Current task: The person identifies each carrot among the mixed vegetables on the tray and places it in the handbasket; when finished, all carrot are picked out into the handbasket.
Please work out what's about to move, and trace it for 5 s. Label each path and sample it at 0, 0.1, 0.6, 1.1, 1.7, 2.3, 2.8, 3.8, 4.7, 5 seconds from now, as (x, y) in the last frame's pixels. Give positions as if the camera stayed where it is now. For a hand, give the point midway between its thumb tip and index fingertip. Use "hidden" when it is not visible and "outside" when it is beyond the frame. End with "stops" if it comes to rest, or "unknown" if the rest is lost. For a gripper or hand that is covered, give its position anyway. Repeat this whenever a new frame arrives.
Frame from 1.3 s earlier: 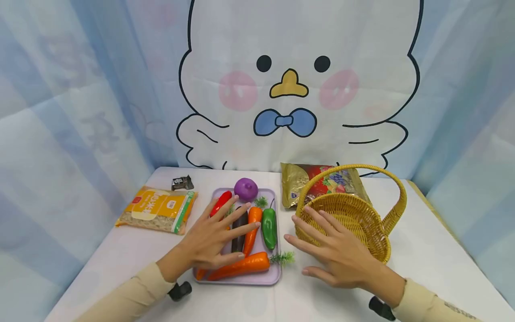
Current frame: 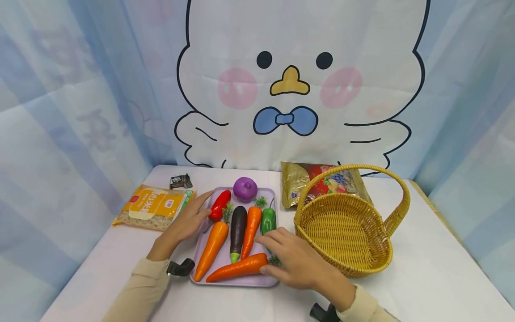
orange carrot: (243, 267) (243, 267) (243, 267) (241, 269) (242, 265) (247, 252) (260, 240) (304, 223) (324, 214) (326, 214)
left hand: (214, 199) (211, 200) (210, 207) stops
right hand: (259, 253) (256, 254) (252, 260) (253, 267) (257, 261) (263, 246) (277, 233) (319, 218) (341, 208) (341, 207)

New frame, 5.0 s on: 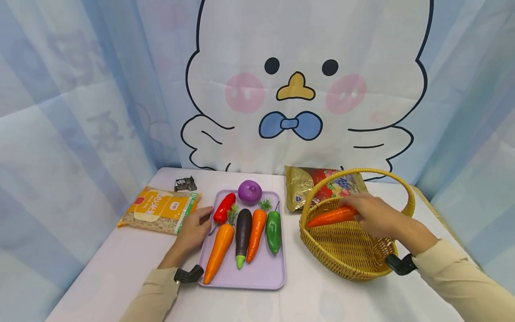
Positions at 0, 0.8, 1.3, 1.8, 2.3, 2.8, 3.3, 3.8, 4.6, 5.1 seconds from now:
orange carrot: (336, 216) (332, 222) (331, 224) stops
right hand: (346, 211) (338, 217) (336, 221) (336, 221) (332, 214) (324, 213) (316, 225) (293, 234) (268, 224) (262, 223)

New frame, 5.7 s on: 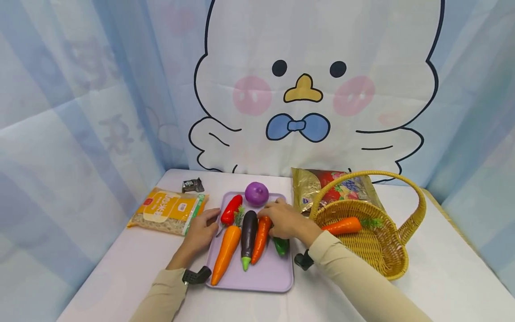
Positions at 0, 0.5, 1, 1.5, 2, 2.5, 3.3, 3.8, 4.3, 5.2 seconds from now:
orange carrot: (262, 235) (258, 236) (257, 235) (259, 229) (261, 230) (258, 230) (274, 229) (294, 226) (309, 225) (341, 227)
right hand: (264, 224) (262, 223) (261, 221) (262, 217) (269, 214) (270, 217) (288, 229) (305, 227) (321, 227) (351, 228)

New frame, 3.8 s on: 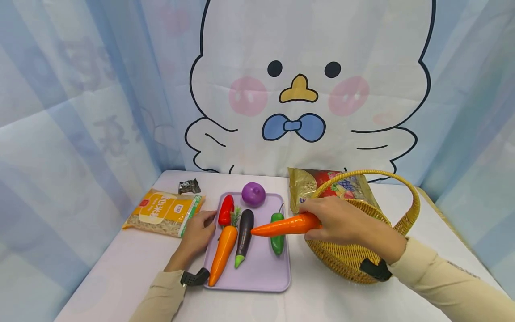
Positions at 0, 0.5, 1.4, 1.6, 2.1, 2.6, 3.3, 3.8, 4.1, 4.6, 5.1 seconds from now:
orange carrot: (291, 225) (304, 224) (334, 227) (344, 226) (346, 234) (344, 235) (336, 235) (336, 237) stops
right hand: (302, 226) (317, 226) (347, 227) (357, 230) (360, 236) (356, 239) (350, 239) (349, 242) (347, 235) (332, 224) (313, 233)

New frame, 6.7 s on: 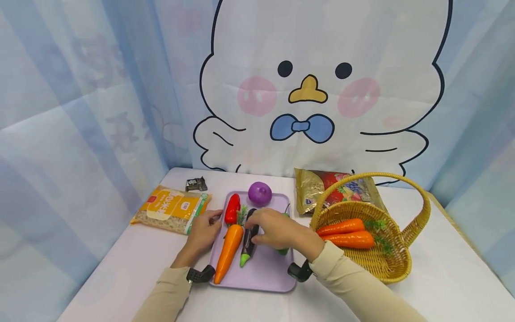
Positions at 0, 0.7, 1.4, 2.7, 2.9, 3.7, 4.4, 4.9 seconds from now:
light orange carrot: (230, 250) (229, 251) (229, 253) (238, 248) (239, 244) (253, 240) (276, 235) (307, 227)
right hand: (251, 234) (236, 237) (237, 240) (247, 233) (251, 232) (269, 235) (291, 233) (317, 231)

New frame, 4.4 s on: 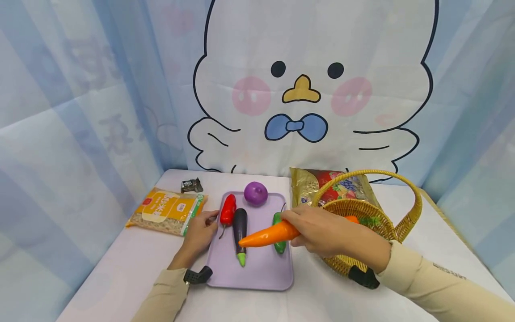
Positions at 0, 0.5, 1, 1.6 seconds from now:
light orange carrot: (273, 234) (303, 225) (331, 225) (344, 229)
right hand: (287, 231) (313, 229) (338, 230) (351, 237)

